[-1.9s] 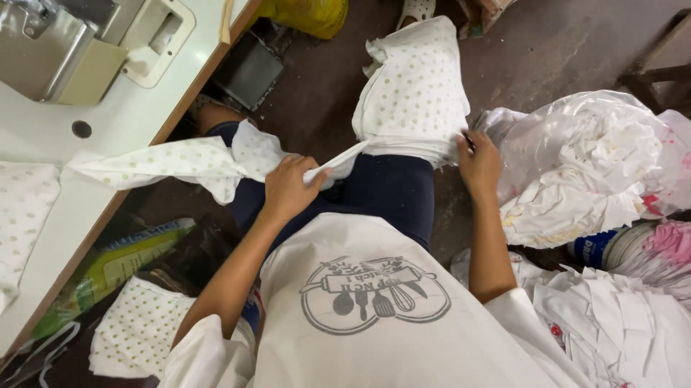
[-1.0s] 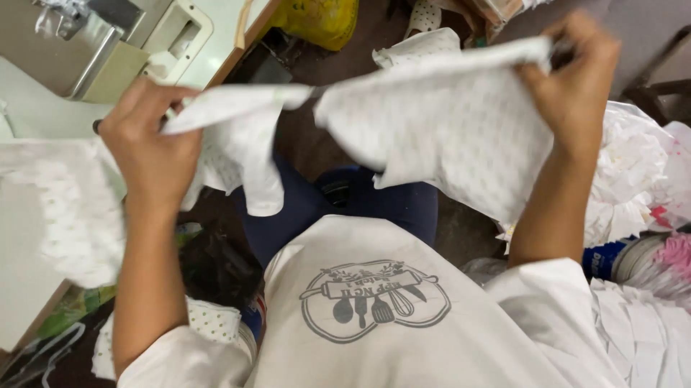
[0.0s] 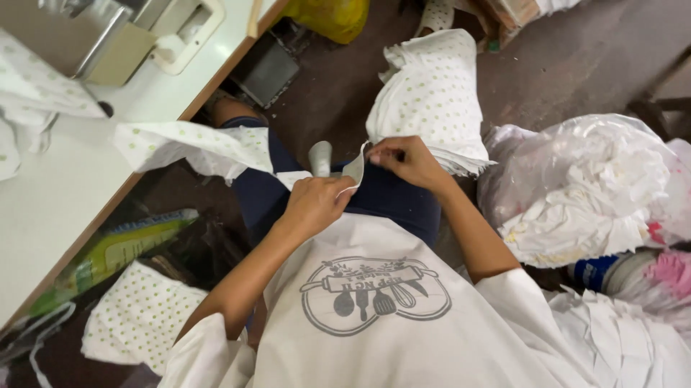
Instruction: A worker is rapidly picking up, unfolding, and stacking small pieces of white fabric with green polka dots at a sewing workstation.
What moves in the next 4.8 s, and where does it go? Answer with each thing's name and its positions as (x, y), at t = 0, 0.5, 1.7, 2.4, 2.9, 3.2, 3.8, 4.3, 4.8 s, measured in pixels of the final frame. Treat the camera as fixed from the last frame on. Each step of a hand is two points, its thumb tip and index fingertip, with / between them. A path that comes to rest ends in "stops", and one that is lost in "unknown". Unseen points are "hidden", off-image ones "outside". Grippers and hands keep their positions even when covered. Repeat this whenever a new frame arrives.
small black thread snips: (395, 156) (593, 76) (408, 196) (551, 152) (392, 157) (414, 202) (609, 149) (542, 170) (470, 194)
green-dotted white fabric piece: (329, 172) (458, 127) (415, 133) (415, 133) hidden hidden hidden hidden hidden
green-dotted white fabric piece: (194, 148) (255, 168) (273, 231) (484, 80) (410, 124) (410, 124) (410, 124) hidden hidden
green-dotted white fabric piece: hidden (26, 99) (101, 142) (293, 116) (321, 176) (341, 211) (491, 80) (431, 96) (431, 96)
green-dotted white fabric piece: hidden hidden hidden (134, 146) (179, 175) (179, 188) (309, 86) (314, 169) (352, 215)
green-dotted white fabric piece: hidden hidden hidden hidden (41, 144) (41, 144) (166, 134) (181, 141) (188, 163)
left hand: (349, 193)/(353, 188) (243, 104)/(233, 108) (338, 216)/(337, 207) (336, 147)/(317, 145) (342, 182)/(339, 189) (342, 220)/(337, 218) (306, 117)/(299, 121) (335, 180)/(332, 183) (236, 206)/(247, 200)
right hand: (371, 161)/(367, 154) (548, 41)/(561, 51) (385, 218)/(375, 206) (523, 132)/(541, 135) (378, 153)/(374, 149) (387, 221)/(387, 213) (577, 121)/(596, 131) (403, 157)/(401, 137) (435, 215)/(440, 210)

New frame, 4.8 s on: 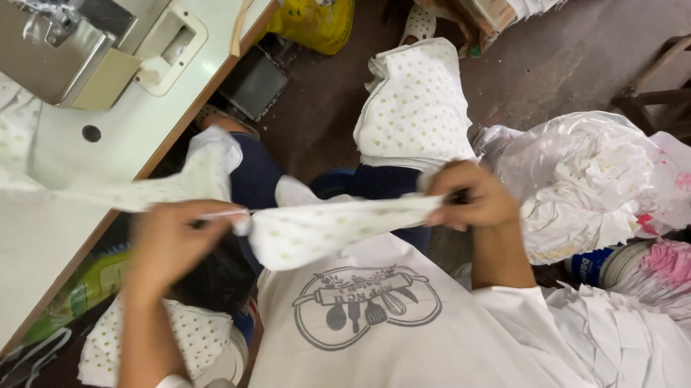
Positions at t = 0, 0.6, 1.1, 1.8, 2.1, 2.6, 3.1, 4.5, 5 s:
small black thread snips: (458, 197) (535, 151) (549, 135) (582, 98) (506, 147) (382, 155) (522, 91) (521, 154) (546, 146)
green-dotted white fabric piece: (335, 226) (468, 78) (435, 114) (435, 114) hidden hidden hidden hidden hidden
green-dotted white fabric piece: (178, 183) (319, 136) (321, 179) (525, 52) (465, 78) (390, 95) (390, 95) hidden hidden
green-dotted white fabric piece: hidden (121, 139) (137, 149) (282, 137) (336, 138) (304, 175) (377, 143) (399, 106) (399, 106)
green-dotted white fabric piece: hidden hidden hidden hidden (160, 156) (120, 168) (199, 186) (354, 220) (448, 72)
green-dotted white fabric piece: hidden hidden hidden hidden hidden hidden outside (204, 202) (291, 138)
green-dotted white fabric piece: hidden hidden hidden hidden hidden hidden hidden outside (109, 153)
left hand: (229, 221)/(240, 215) (309, 159)/(313, 155) (329, 192)/(326, 195) (246, 114)/(253, 110) (337, 160)/(332, 162) (334, 186)/(337, 187) (155, 133)/(155, 139) (196, 194)/(194, 191) (330, 153)/(312, 139)
right hand: (425, 220)/(430, 214) (507, 134)/(520, 135) (366, 164)/(361, 158) (554, 80)/(557, 52) (484, 146)/(485, 130) (364, 158)/(358, 150) (480, 86)/(521, 76) (476, 163)/(489, 155) (521, 136)/(527, 119)

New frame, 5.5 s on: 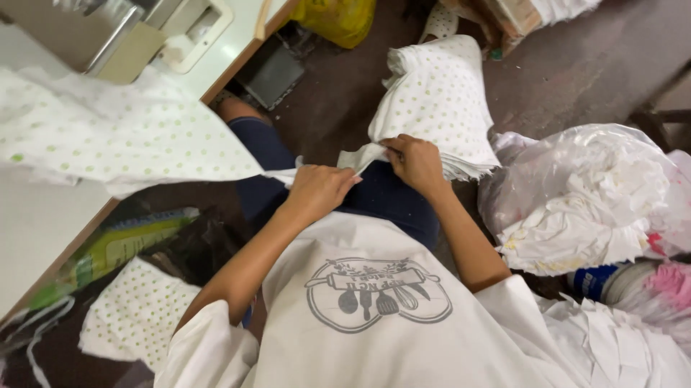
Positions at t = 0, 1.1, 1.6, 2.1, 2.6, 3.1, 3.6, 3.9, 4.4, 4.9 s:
small black thread snips: hidden hidden (637, 140) (470, 154) (428, 206) (687, 146) (473, 159) (406, 153) (540, 125) (527, 156)
green-dotted white fabric piece: (340, 164) (482, 214) (541, 51) (438, 92) (454, 108) (454, 108) hidden hidden hidden hidden
green-dotted white fabric piece: (124, 129) (264, 210) (366, 77) (355, 170) (361, 211) (552, 89) (439, 98) (427, 91) (427, 91) hidden
green-dotted white fabric piece: hidden outside (228, 139) (249, 133) (247, 144) (347, 108) (335, 159) (335, 190) (421, 170) (479, 68)
green-dotted white fabric piece: hidden outside (52, 147) (65, 152) (65, 152) (115, 99) (151, 114) (147, 129) (262, 153) (290, 123)
left hand: (355, 177)/(343, 187) (259, 178)/(276, 171) (319, 101)/(332, 100) (341, 180)/(346, 178) (330, 229)/(338, 218) (285, 91)/(291, 85) (332, 184)/(334, 179) (349, 201)/(354, 198) (236, 165)/(247, 145) (349, 151)/(345, 126)
right hand: (388, 152)/(384, 145) (654, 255)/(655, 231) (614, 114)/(626, 118) (456, 148)/(459, 134) (403, 225)/(395, 222) (665, 105)/(669, 119) (462, 150)/(466, 136) (382, 157)/(378, 152) (495, 130)/(527, 140) (506, 138)/(511, 136)

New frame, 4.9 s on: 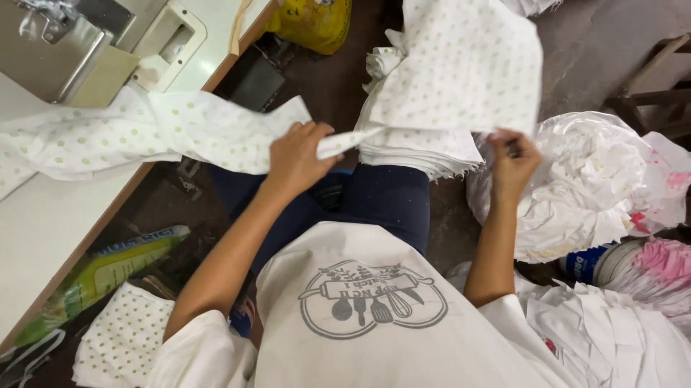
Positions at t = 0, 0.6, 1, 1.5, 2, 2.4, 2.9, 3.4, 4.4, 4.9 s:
small black thread snips: (513, 150) (392, 141) (460, 144) (624, 151) (527, 165) (496, 170) (396, 149) (588, 169) hidden hidden
green-dotted white fabric piece: (459, 70) (389, 105) (389, 105) (389, 105) (389, 105) hidden hidden hidden hidden hidden
green-dotted white fabric piece: (275, 135) (268, 180) (322, 141) (465, 148) (538, 63) (426, 103) (413, 107) (413, 107) hidden hidden
green-dotted white fabric piece: (113, 135) (101, 147) (117, 166) (255, 147) (279, 92) (292, 148) (307, 181) (457, 190) (410, 118) (410, 118)
green-dotted white fabric piece: hidden hidden outside (11, 204) (62, 161) (110, 152) (106, 162) (207, 182) (270, 167) (289, 204)
green-dotted white fabric piece: hidden hidden hidden hidden hidden hidden hidden outside (144, 183) (145, 186)
left hand: (337, 158)/(332, 134) (332, 161)/(329, 167) (234, 120)/(232, 89) (233, 162)/(246, 122) (279, 47)/(284, 62) (330, 175)/(325, 177) (338, 180)/(338, 184) (179, 165)/(178, 177) (314, 177)/(315, 180) (355, 225)/(366, 210)
right hand: (492, 133)/(496, 132) (371, 139)/(369, 131) (411, 88)/(419, 78) (539, 161)/(533, 128) (676, 56)/(680, 56) (473, 170)/(487, 170) (374, 154)/(369, 145) (549, 207)/(562, 167) (403, 149)/(402, 131) (338, 187)/(329, 174)

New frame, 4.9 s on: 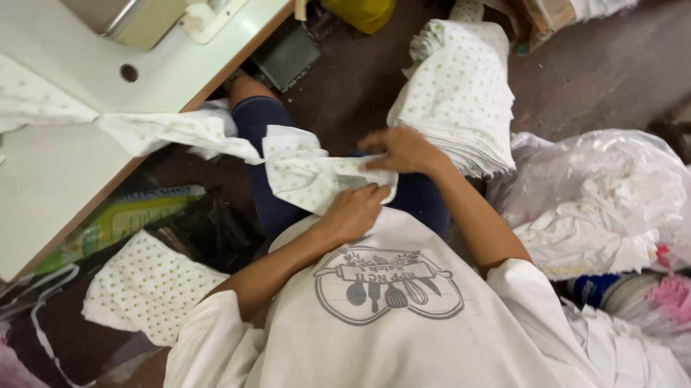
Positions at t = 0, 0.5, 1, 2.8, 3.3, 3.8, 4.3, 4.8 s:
small black thread snips: hidden (557, 211) outside outside (571, 164) (417, 147) (576, 164) (568, 162)
green-dotted white fabric piece: (313, 175) (396, 183) (592, 44) hidden hidden hidden hidden hidden
green-dotted white fabric piece: (178, 131) (226, 151) (368, 75) (520, 131) (503, 65) (472, 87) (472, 87) hidden
green-dotted white fabric piece: hidden outside (135, 105) (361, 112) (355, 90) (372, 167) (463, 180) (505, 80)
green-dotted white fabric piece: hidden hidden hidden (259, 169) (244, 121) (253, 135) (275, 173) (357, 83)
green-dotted white fabric piece: hidden hidden hidden hidden hidden (78, 117) (75, 121) (140, 114)
left hand: (377, 206)/(390, 193) (199, 147)/(207, 131) (356, 77)/(324, 75) (297, 45)/(287, 65) (350, 138)/(349, 136) (367, 188)/(371, 188) (231, 157)/(258, 136) (345, 130)/(350, 129)
right hand: (366, 165)/(359, 150) (513, 229)/(506, 222) outside (650, 47)/(667, 48) (550, 145)/(555, 142) (405, 140)/(402, 137) (542, 166)/(548, 173) (546, 145)/(555, 136)

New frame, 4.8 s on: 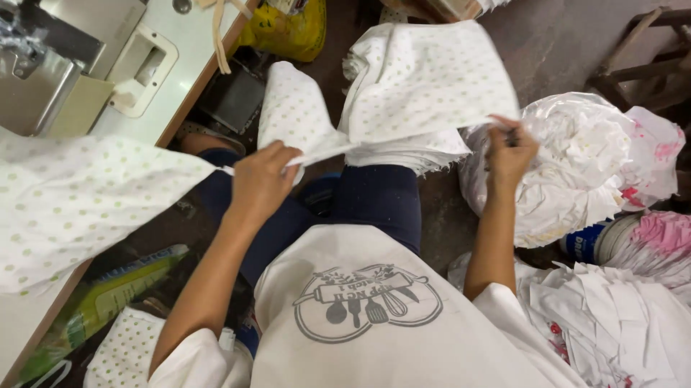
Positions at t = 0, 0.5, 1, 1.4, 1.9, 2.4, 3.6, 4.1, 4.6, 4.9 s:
small black thread snips: (511, 137) (363, 163) (516, 127) (578, 106) (460, 139) (371, 163) (524, 120) (374, 153) (489, 156) (596, 76)
green-dotted white fabric piece: (426, 81) (385, 94) (385, 94) (385, 94) hidden hidden hidden hidden hidden hidden
green-dotted white fabric piece: (294, 116) (311, 193) (384, 178) (435, 53) (393, 92) (393, 92) (393, 92) hidden hidden hidden
green-dotted white fabric piece: (86, 199) (68, 203) (160, 217) (243, 139) (303, 173) (286, 188) (439, 56) (370, 125) stops
green-dotted white fabric piece: hidden hidden hidden (29, 195) (210, 170) (208, 180) (277, 94) (307, 189) (375, 191) (458, 47)
green-dotted white fabric piece: hidden hidden hidden hidden (28, 196) (28, 196) (112, 185) (111, 184) (172, 199) (216, 126)
green-dotted white fabric piece: hidden hidden hidden hidden hidden hidden hidden hidden (19, 170) (56, 208)
left hand: (295, 161)/(300, 159) (321, 202)/(322, 204) (177, 195)/(158, 201) (270, 151)/(260, 141) (317, 184)/(310, 178) (351, 199)/(340, 161) (289, 150)/(293, 143) (321, 192)/(320, 189) (162, 208)/(148, 190) (185, 140)/(172, 128)
right hand: (488, 127)/(493, 117) (349, 161)/(345, 157) (486, 145)/(492, 133) (554, 80)/(566, 93) (387, 149)/(384, 130) (351, 173)/(347, 171) (504, 103)/(510, 103) (363, 152)/(356, 146) (464, 180)/(463, 180) (567, 39)/(564, 29)

